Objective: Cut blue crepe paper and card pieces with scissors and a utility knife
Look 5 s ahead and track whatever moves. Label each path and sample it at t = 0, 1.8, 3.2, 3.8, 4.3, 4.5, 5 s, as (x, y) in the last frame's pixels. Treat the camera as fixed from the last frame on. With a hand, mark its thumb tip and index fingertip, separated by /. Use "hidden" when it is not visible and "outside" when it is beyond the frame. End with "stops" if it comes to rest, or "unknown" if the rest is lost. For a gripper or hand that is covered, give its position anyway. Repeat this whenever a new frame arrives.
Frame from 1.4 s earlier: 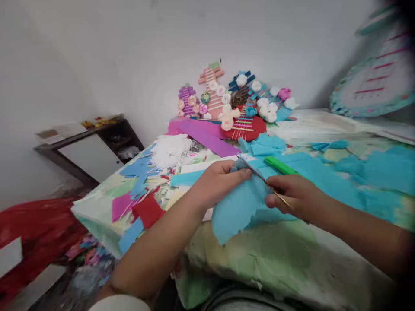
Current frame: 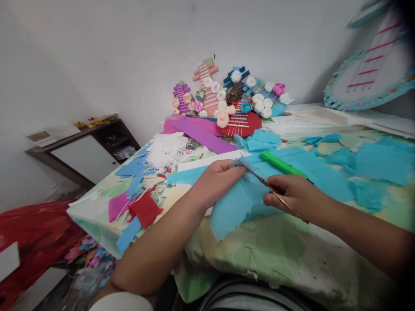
gold-handled scissors: (267, 185) hidden hidden (227, 144) (238, 161) (242, 166) (250, 177)
small blue crepe paper piece: (237, 202) (236, 138) (224, 148) (210, 150) (321, 157) (388, 161) (388, 161)
left hand: (248, 169)/(249, 176) (241, 124)/(240, 124) (214, 139)/(214, 140) (198, 150)/(199, 146) (213, 185)/(212, 170) (191, 219)/(190, 191) (172, 222)/(174, 221)

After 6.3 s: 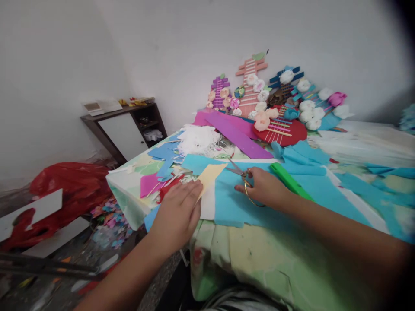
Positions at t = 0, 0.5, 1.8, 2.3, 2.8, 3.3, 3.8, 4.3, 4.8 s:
gold-handled scissors: (244, 176) (288, 179) (235, 165) (235, 167) (233, 167) (232, 167) (234, 163) (237, 162) (258, 164)
beige card: (208, 178) (240, 200) (229, 194) (229, 196) (229, 196) (229, 196) (229, 196) (231, 193) (234, 193)
left hand: (197, 201)/(205, 187) (250, 223)/(252, 205) (249, 225)/(240, 217) (249, 226)/(241, 214) (250, 228)/(241, 221) (249, 228)/(241, 221) (248, 225)/(239, 216) (253, 220)/(237, 202) (247, 207)/(237, 203)
right hand: (236, 187)/(246, 179) (273, 184)/(284, 186) (239, 178)/(242, 178) (241, 179)/(243, 178) (239, 180)/(241, 179) (239, 180)/(241, 178) (234, 176)/(241, 174) (234, 172)/(244, 174) unknown

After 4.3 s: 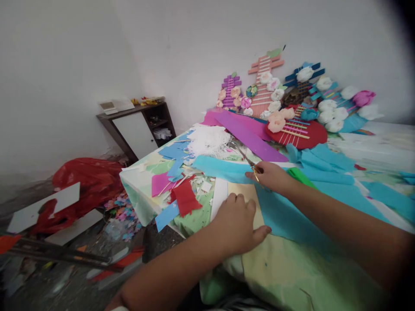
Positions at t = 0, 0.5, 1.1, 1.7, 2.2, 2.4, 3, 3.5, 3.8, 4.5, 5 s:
gold-handled scissors: (253, 166) (282, 171) (327, 180) stops
green utility knife: (303, 179) (303, 179) (343, 131) (261, 159) (267, 158) (276, 154) (272, 162) (273, 160) (268, 162) (270, 158) (267, 163)
left hand: (270, 230)/(251, 208) (263, 214)/(251, 209) (262, 217)/(255, 198) (261, 218)/(254, 199) (261, 217)/(254, 199) (261, 218)/(254, 199) (261, 218)/(254, 199) (261, 217)/(254, 199) (260, 216)/(253, 203) (243, 208)/(243, 201) (239, 212)/(243, 208)

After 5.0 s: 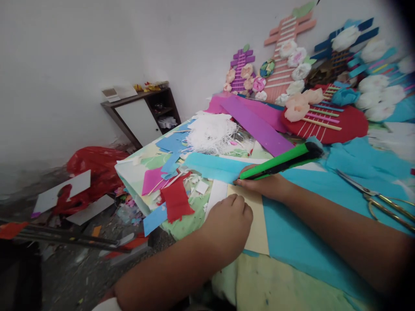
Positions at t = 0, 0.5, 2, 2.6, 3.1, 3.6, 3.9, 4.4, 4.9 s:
green utility knife: (279, 162) (281, 159) (289, 158) (289, 158) (289, 156) (285, 159) (287, 156) (296, 154) (292, 156)
left hand: (238, 223)/(243, 217) (241, 220)/(244, 211) (252, 217)/(248, 198) (252, 218)/(249, 200) (253, 218)/(247, 202) (261, 222)/(247, 199) (261, 222)/(253, 196) stops
right hand: (237, 180)/(238, 182) (239, 180)/(242, 183) (246, 182)/(249, 183) (247, 182)/(252, 186) (249, 181)/(253, 185) (248, 183)/(251, 185) (251, 182)/(252, 184) (256, 182)/(255, 185) (257, 184)/(261, 186)

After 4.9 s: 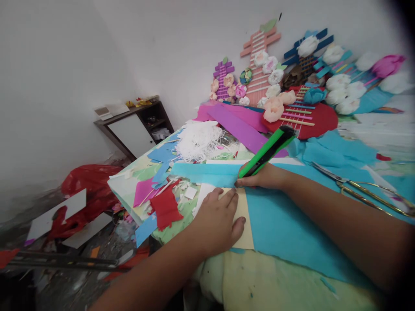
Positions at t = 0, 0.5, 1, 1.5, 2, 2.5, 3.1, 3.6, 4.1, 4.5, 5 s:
green utility knife: (266, 154) (265, 155) (269, 150) (268, 154) (266, 153) (271, 147) (272, 154) (278, 154) (291, 139) (274, 143) (275, 152)
left hand: (245, 219)/(239, 195) (245, 220)/(244, 196) (245, 219)/(243, 197) (245, 220)/(243, 196) (244, 220)/(243, 196) (248, 222)/(244, 199) (254, 229)/(247, 201) (254, 230)/(249, 201) (253, 228)/(248, 200) (243, 221)/(248, 199) (243, 217)/(247, 204)
right hand: (238, 183)/(243, 185) (240, 184)/(246, 186) (242, 183)/(242, 185) (241, 185)/(247, 187) (243, 185)/(247, 187) (244, 179)/(246, 183) (242, 184)/(249, 186) (244, 183)/(249, 186) (250, 173)/(247, 171) (244, 171)/(252, 179) (240, 176)/(253, 182)

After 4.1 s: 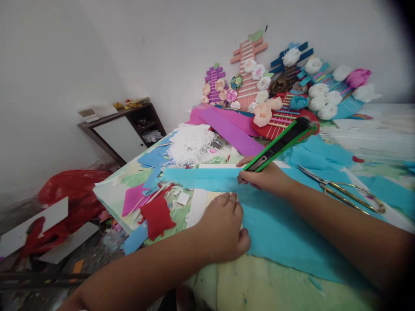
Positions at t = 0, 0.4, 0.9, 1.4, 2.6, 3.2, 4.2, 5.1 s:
green utility knife: (279, 145) (263, 149) (265, 157) (261, 163) (265, 163) (270, 160) (264, 156) (267, 158)
left hand: (246, 232)/(240, 204) (236, 226)/(240, 203) (236, 222)/(239, 209) (236, 221)/(237, 213) (236, 220)/(240, 207) stops
right hand: (242, 177)/(239, 175) (236, 176)/(244, 183) (233, 180)/(245, 186) (232, 184)/(246, 188) (234, 182)/(245, 184) (231, 181)/(246, 186) (231, 177)/(244, 185) (230, 183)/(244, 188)

